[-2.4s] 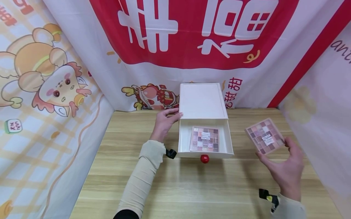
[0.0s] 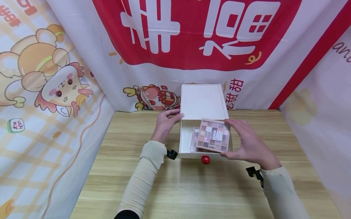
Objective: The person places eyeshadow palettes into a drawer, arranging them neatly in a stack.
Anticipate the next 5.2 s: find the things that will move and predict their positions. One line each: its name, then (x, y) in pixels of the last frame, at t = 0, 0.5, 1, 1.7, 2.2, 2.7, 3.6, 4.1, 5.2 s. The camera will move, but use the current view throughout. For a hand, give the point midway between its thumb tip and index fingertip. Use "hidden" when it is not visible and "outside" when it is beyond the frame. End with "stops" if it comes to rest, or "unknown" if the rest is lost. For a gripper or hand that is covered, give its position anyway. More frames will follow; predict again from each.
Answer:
right hand: (219, 137) (214, 136) (213, 136) (223, 134) (221, 147) (219, 157) (209, 165) (204, 164) (204, 158)

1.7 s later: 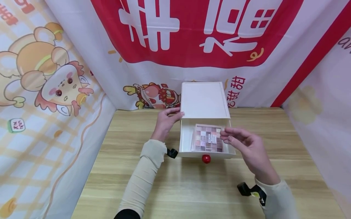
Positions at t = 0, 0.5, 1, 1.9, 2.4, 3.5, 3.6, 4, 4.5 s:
pink eyeshadow palette: (208, 139) (208, 139) (208, 139) (208, 139) (208, 139) (209, 135) (209, 133) (208, 126) hidden
white drawer with red knob: (207, 141) (207, 141) (207, 141) (207, 141) (207, 141) (208, 137) (208, 135) (207, 130) (205, 124)
right hand: (224, 133) (221, 146) (219, 157) (210, 164) (204, 163) (205, 157) (205, 155) (204, 145) (203, 133)

